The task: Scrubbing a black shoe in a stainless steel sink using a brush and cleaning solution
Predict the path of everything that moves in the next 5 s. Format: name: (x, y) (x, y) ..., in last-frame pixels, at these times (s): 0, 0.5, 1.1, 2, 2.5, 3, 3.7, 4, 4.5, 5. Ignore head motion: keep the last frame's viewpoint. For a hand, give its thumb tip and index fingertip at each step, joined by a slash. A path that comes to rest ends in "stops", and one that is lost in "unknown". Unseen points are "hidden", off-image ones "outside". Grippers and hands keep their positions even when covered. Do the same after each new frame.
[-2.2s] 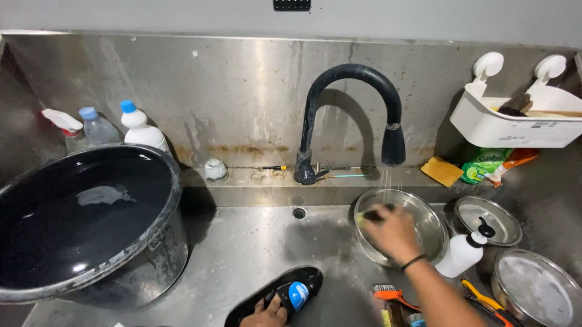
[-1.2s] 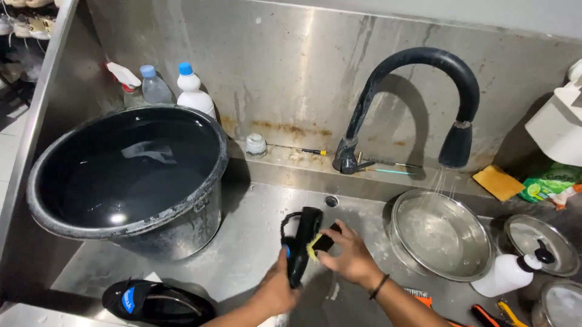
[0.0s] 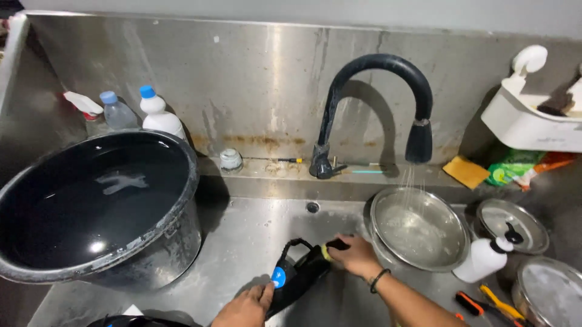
black shoe: (300, 279) (280, 289) (282, 289) (291, 278) (293, 278) (286, 266) (296, 277) (294, 271) (294, 265) (293, 259)
small dark scrub brush with yellow bristles: (334, 247) (306, 268) (311, 266) (334, 247) (367, 235) (330, 263) (321, 255) (337, 253) (313, 260) (401, 232)
black strap with blue tag: (278, 276) (268, 282) (265, 284) (263, 280) (265, 277) (272, 276) (248, 272) (249, 275) (283, 239) (294, 261)
left hand: (274, 324)/(274, 281) (247, 308)/(262, 289) (251, 323)/(260, 287) (255, 303)/(255, 284) (248, 288)/(262, 265) (327, 277)/(334, 253) (299, 295)/(306, 252) (300, 284)/(300, 246) (314, 281)/(307, 238) (282, 235)/(262, 211)
right hand: (329, 248)/(335, 237) (304, 279)/(308, 255) (307, 271)/(305, 261) (330, 247)/(335, 234) (359, 241)/(357, 236) (331, 276)/(337, 248) (322, 268)/(329, 240) (335, 261)/(335, 243) (318, 279)/(318, 247) (393, 233)/(404, 225)

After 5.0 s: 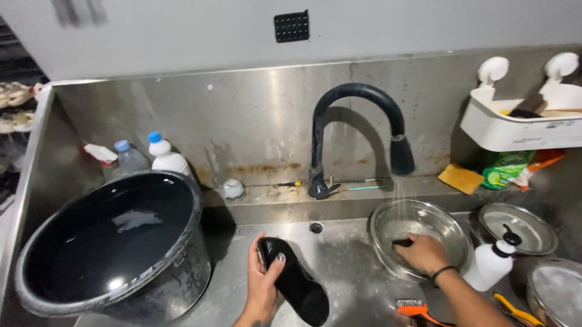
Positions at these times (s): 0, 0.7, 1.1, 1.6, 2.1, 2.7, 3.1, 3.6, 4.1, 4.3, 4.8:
black shoe: (295, 280) (303, 271) (310, 281) (290, 280) (291, 278) (285, 262) (328, 230) (331, 253) (332, 252) (322, 247) (308, 270)
small dark scrub brush with yellow bristles: (402, 244) (324, 313) (340, 324) (386, 313) outside hidden hidden hidden hidden hidden hidden
black strap with blue tag: (294, 280) (310, 308) (315, 313) (300, 297) (299, 280) (310, 252) (317, 232) (314, 262) (320, 265) (314, 267) (303, 261)
left hand: (282, 256)/(263, 235) (284, 245)/(283, 243) (281, 251)/(281, 241) (253, 263)/(244, 258) (280, 261)/(273, 254) (339, 270)/(333, 246) (330, 201)/(320, 192) (301, 234)/(295, 229) (308, 239)/(304, 227) (301, 240)/(301, 220) (269, 264)/(286, 236)
right hand: (394, 246)/(405, 237) outside outside outside/(382, 318) outside/(476, 321) (388, 220)/(386, 227) (425, 233)/(419, 230) (392, 214)/(387, 221) (366, 212)/(358, 216) (425, 240)/(423, 243) (352, 265)/(352, 265)

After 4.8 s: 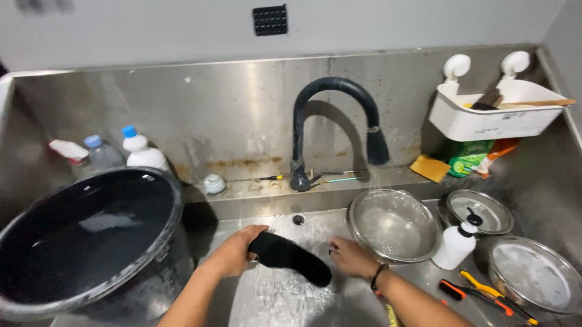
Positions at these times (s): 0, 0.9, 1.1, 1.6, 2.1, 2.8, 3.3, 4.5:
black shoe: (289, 258) (264, 273) (263, 277) (270, 254) (282, 245) (266, 251) (249, 255) (289, 263)
black strap with blue tag: (284, 250) (264, 242) (291, 286) (283, 236) (290, 221) (388, 191) (405, 169) (393, 170)
left hand: (251, 255)/(267, 227) (249, 248)/(274, 260) (252, 249)/(273, 262) (261, 216)/(264, 218) (264, 203)/(264, 219) (242, 208)/(241, 230) (235, 265)/(235, 274) (252, 251)/(257, 243)
right hand: (331, 251)/(331, 251) (294, 278)/(284, 269) (292, 292)/(280, 285) (294, 243)/(299, 246) (315, 228)/(302, 223) (423, 165)/(417, 160) (421, 142)/(412, 133) (445, 242)/(467, 212)

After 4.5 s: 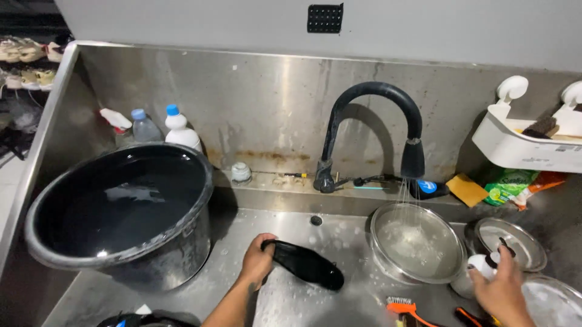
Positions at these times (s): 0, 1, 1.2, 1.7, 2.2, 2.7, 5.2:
black shoe: (305, 264) (295, 243) (293, 238) (301, 240) (302, 260) (290, 263) hidden
white pump bottle with black top: (475, 274) (348, 294) (321, 312) (321, 304) (329, 288) (378, 251) (484, 286)
left hand: (270, 246)/(276, 239) (268, 254)/(272, 263) (265, 250)/(269, 257) (275, 251)/(275, 264) (278, 261)/(273, 275) (273, 262)/(273, 275) unknown
right hand: (472, 272)/(502, 245) (349, 259)/(356, 229) (312, 278)/(314, 250) (315, 277)/(316, 253) (330, 260)/(336, 236) (397, 252)/(431, 234) outside

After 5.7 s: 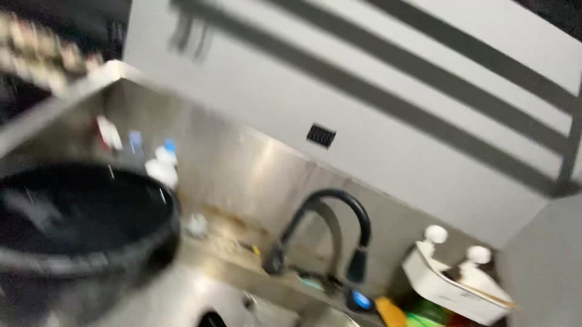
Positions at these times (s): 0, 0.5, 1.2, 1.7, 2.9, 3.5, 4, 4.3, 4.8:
black shoe: hidden (250, 312) (255, 316) (257, 316) (248, 320) outside (245, 326) (242, 325) (249, 326)
light blue handled brush: hidden outside outside outside (238, 318) (240, 315) (238, 326) (239, 313) (243, 323)

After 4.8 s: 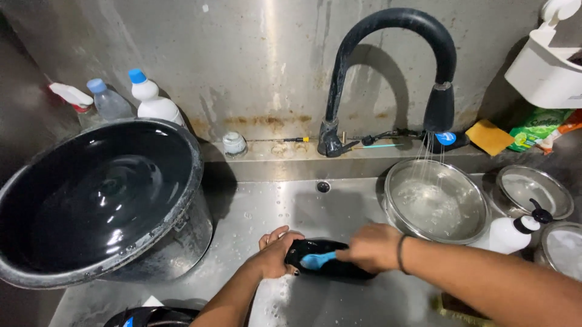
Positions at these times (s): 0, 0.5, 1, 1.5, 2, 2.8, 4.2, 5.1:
light blue handled brush: (318, 260) (308, 258) (323, 263) (351, 265) (313, 262) (320, 254) (341, 256) (451, 209)
left hand: (292, 275)/(303, 245) (292, 271)/(302, 240) (293, 274)/(302, 242) (289, 271)/(301, 241) (290, 274)/(302, 241) (291, 272)/(302, 241) (291, 272)/(303, 239) (335, 313)/(303, 292)
right hand: (352, 261)/(345, 261) (330, 262)/(331, 264) (361, 268)/(361, 268) (372, 257)/(371, 263) (342, 266)/(341, 271) (358, 270)/(359, 269) (369, 257)/(364, 261) (475, 232)/(459, 225)

